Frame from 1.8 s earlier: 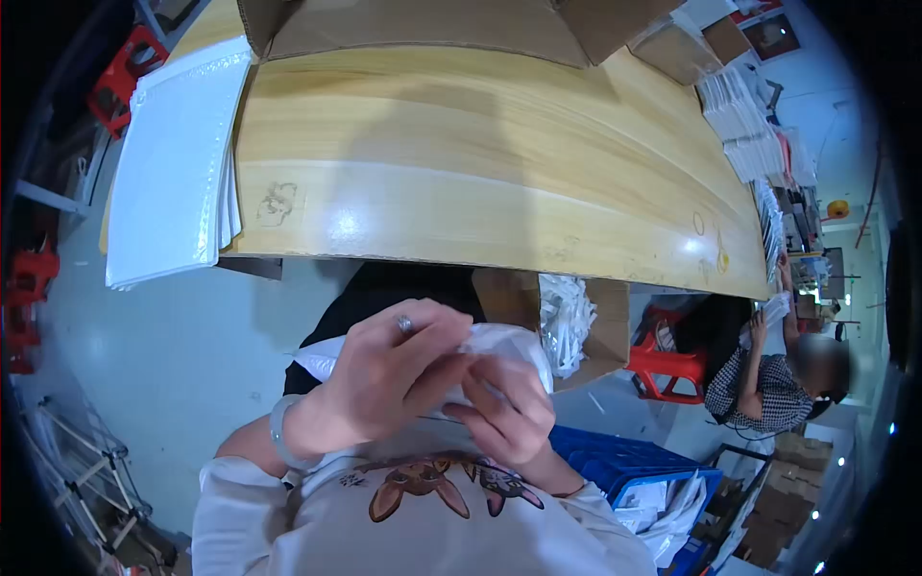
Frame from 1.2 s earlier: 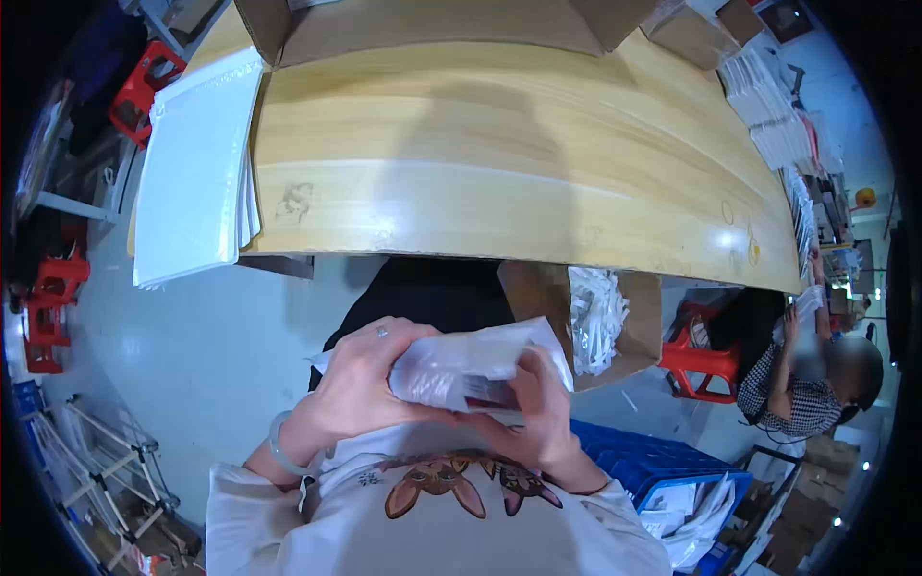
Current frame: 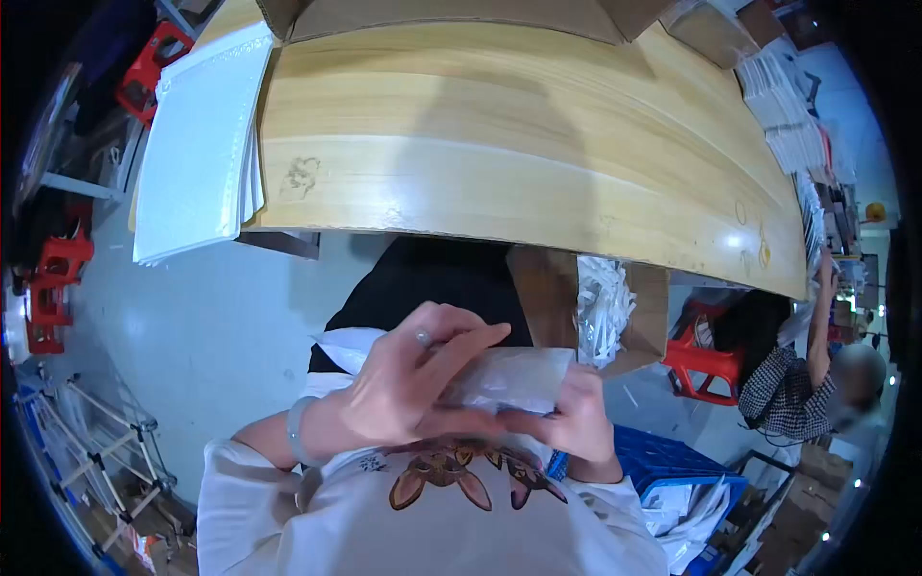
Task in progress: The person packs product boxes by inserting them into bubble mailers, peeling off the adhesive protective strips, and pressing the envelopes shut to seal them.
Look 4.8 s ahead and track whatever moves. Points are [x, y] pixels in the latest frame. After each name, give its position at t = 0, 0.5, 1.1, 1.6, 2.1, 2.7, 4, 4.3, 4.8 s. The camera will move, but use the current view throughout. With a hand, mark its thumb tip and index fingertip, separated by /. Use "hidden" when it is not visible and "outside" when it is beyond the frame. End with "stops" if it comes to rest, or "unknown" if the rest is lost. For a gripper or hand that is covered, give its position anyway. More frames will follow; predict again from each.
white bubble mailer: [468, 374] [417, 362] [510, 186] [504, 245] [537, 219] [475, 198] [485, 169] [520, 154] [636, 130]
left hand: [504, 416]/[499, 347] [531, 383]/[544, 372] [596, 301]/[620, 189] [370, 146]/[438, 133] [440, 242]/[430, 189] [481, 345]/[474, 346] [422, 249]/[487, 193] [454, 225]/[502, 171] [269, 79]/[259, 32]
right hand: [503, 416]/[507, 383] [514, 415]/[517, 390] [576, 290]/[571, 265] [546, 324]/[548, 284] [516, 333]/[542, 284] [500, 294]/[520, 264] [551, 255]/[561, 245] [546, 246]/[559, 237] [698, 184]/[695, 177]

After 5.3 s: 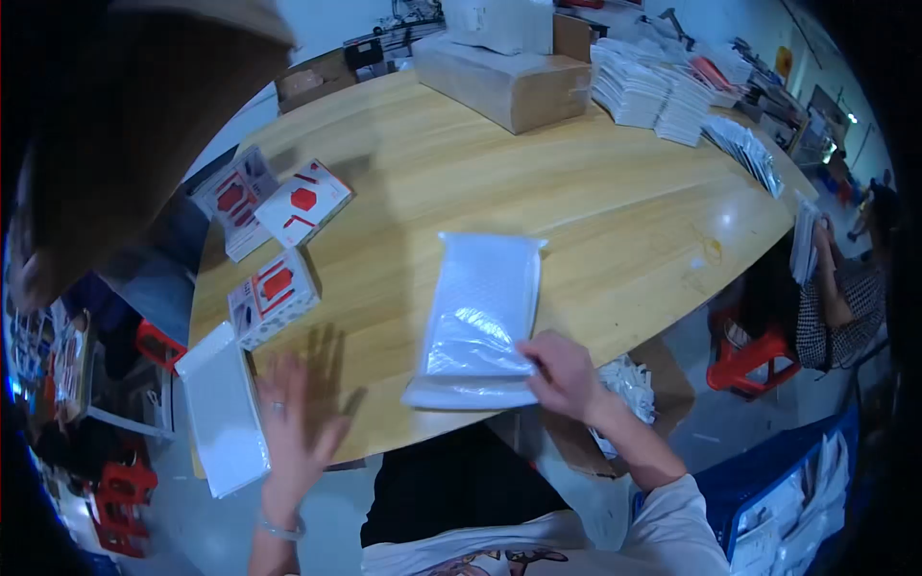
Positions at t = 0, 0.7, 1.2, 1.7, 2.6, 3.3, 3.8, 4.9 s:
white bubble mailer: [480, 320] [481, 309] [488, 344] [488, 344] [492, 347] [482, 360] stops
white adhesive backing strip: hidden hidden hidden hidden hidden [524, 431] [525, 428] [621, 385]
left hand: [348, 422]/[306, 362] [492, 363]/[504, 323] [458, 391]/[472, 350] [442, 398]/[448, 361] [432, 425]/[443, 406] [444, 449]/[451, 441] [448, 450]/[443, 448] [453, 448]/[455, 444]
right hand: [534, 368]/[518, 349] [528, 384]/[513, 364] [540, 392]/[533, 341] [481, 291]/[498, 248] [500, 459]/[497, 434] [475, 463]/[477, 454] [455, 460]/[448, 456] [613, 397]/[626, 376]

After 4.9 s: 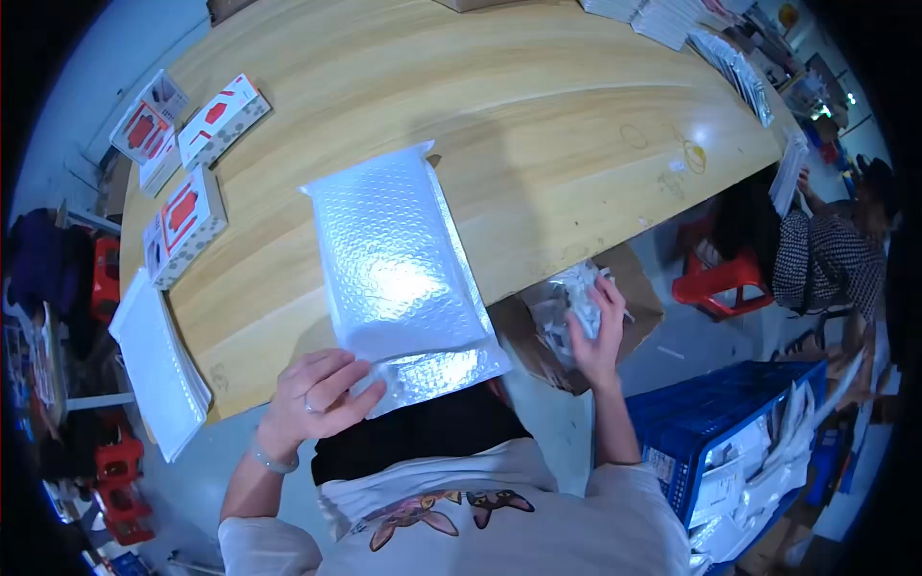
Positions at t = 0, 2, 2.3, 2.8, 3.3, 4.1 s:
white bubble mailer: [399, 274] [368, 243] [362, 226] [582, 379] hidden hidden
left hand: [372, 385]/[372, 380] [318, 297]/[320, 275] [287, 295]/[283, 259] [548, 461]/[565, 424] [202, 388]/[170, 344] [156, 341]/[143, 319]
right hand: [571, 314]/[588, 289] [410, 327]/[448, 281] [367, 284]/[429, 198] [613, 403]/[592, 352] [732, 374]/[728, 364] [194, 261]/[172, 216]

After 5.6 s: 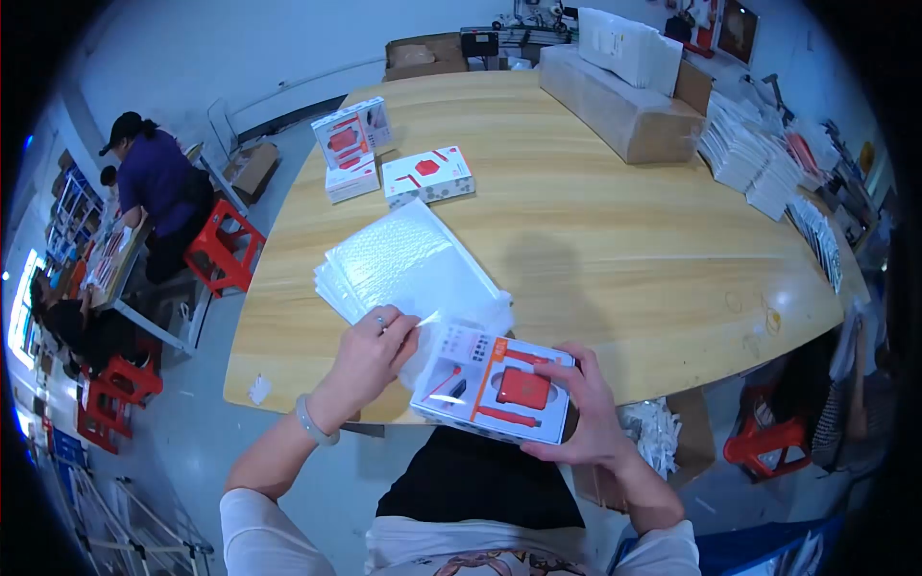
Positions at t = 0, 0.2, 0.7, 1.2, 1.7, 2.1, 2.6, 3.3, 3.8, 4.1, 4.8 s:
white bubble mailer: [415, 276] [415, 269] [408, 268] [414, 224] [404, 240] [453, 177] [573, 168] [573, 292] [519, 394] [535, 394] [513, 425]
white and red product box: [494, 384] [507, 374] [516, 342] [523, 334] [507, 318] [559, 325] [598, 353] hidden hidden hidden hidden
left hand: [415, 338]/[415, 325] [425, 343]/[429, 331] [437, 349]/[433, 332] [448, 327]/[440, 322] [437, 313]/[418, 300] [498, 296]/[473, 269] [565, 338]/[557, 282] [523, 390]/[528, 377] [553, 472]/[538, 427] [528, 546]/[546, 516] [574, 528]/[636, 449]
right hand: [526, 446]/[538, 366] [534, 432]/[549, 360] [535, 396]/[564, 333] [523, 389]/[561, 334] [505, 374]/[551, 320] [522, 383]/[582, 329] [645, 309]/[659, 283] [621, 350]/[617, 336] [596, 468]/[602, 467] [594, 489]/[588, 475] [609, 509]/[609, 493]

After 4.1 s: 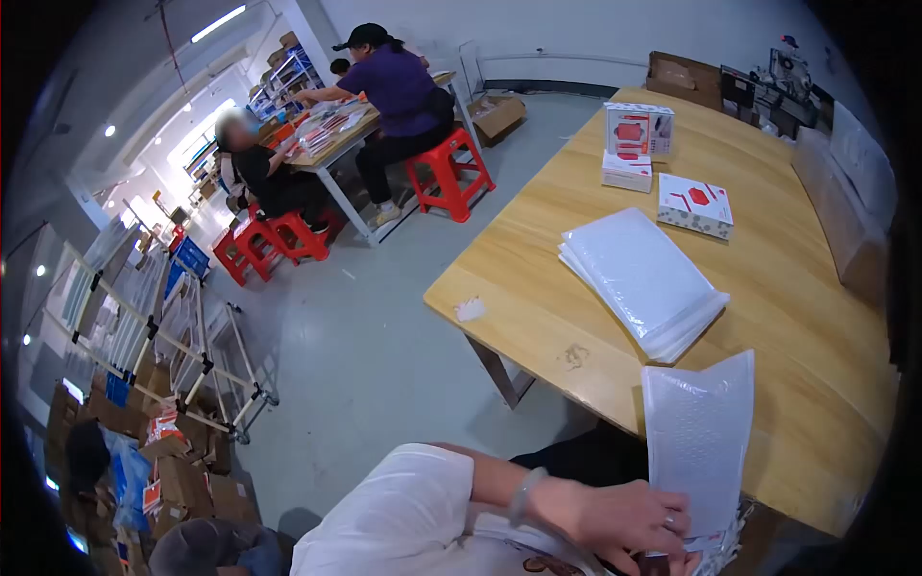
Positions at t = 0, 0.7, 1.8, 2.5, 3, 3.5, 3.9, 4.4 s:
white bubble mailer: [699, 446] [680, 461] [689, 525] [686, 506] [678, 526] [673, 516] [652, 520] [654, 515]
white adhesive backing strip: hidden hidden hidden [727, 469] [765, 547] outside outside hidden
left hand: [615, 572]/[648, 554] [657, 575]/[753, 530] [664, 515]/[674, 509] [674, 471]/[683, 451] [661, 490]/[666, 482] [669, 474]/[670, 466] [652, 466]/[656, 458] [637, 472]/[644, 451]
right hand: [669, 559]/[674, 543] outside/[694, 563] [652, 551]/[659, 545] [694, 478]/[706, 464] [796, 553]/[799, 552] [713, 535]/[732, 513] [697, 527]/[708, 516] [699, 520]/[705, 511]

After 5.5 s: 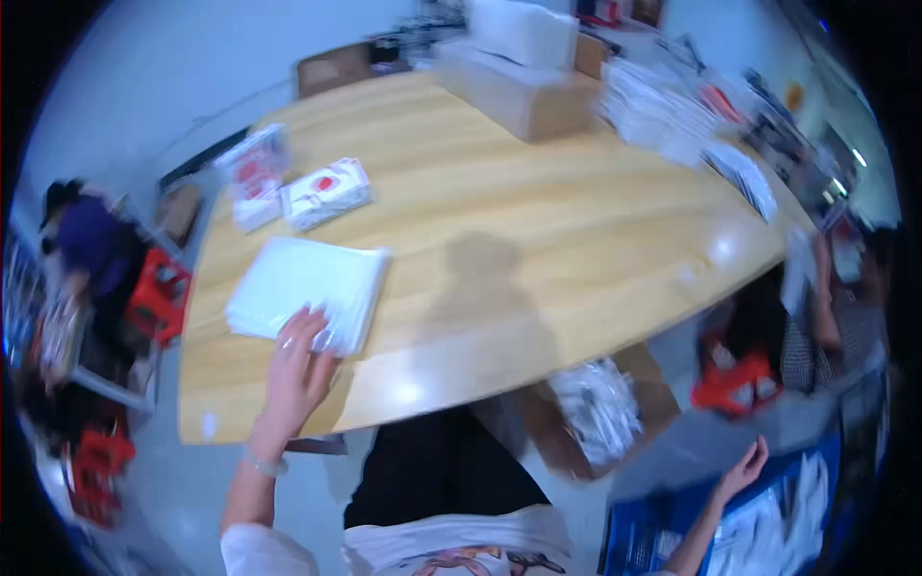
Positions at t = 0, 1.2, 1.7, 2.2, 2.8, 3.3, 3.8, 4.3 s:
white bubble mailer: [307, 291] [310, 300] [297, 300] [318, 293] [321, 277] [317, 227] [397, 152] [388, 197]
white and red product box: [326, 193] [462, 219] [456, 233] [413, 353] [428, 310] [424, 292] [482, 295] [485, 313]
left hand: [331, 358]/[331, 328] [345, 291]/[335, 275] [305, 331]/[298, 326] [327, 329]/[320, 327] [350, 340]/[344, 336] [344, 304]/[335, 305] [419, 314]/[406, 293] [447, 341]/[426, 297]
right hand: [751, 451]/[755, 442] [469, 231]/[472, 189] [465, 262]/[470, 209] [439, 393]/[410, 323] [425, 350]/[429, 286] [414, 336]/[435, 273] [455, 346]/[517, 281] [466, 358]/[540, 295]

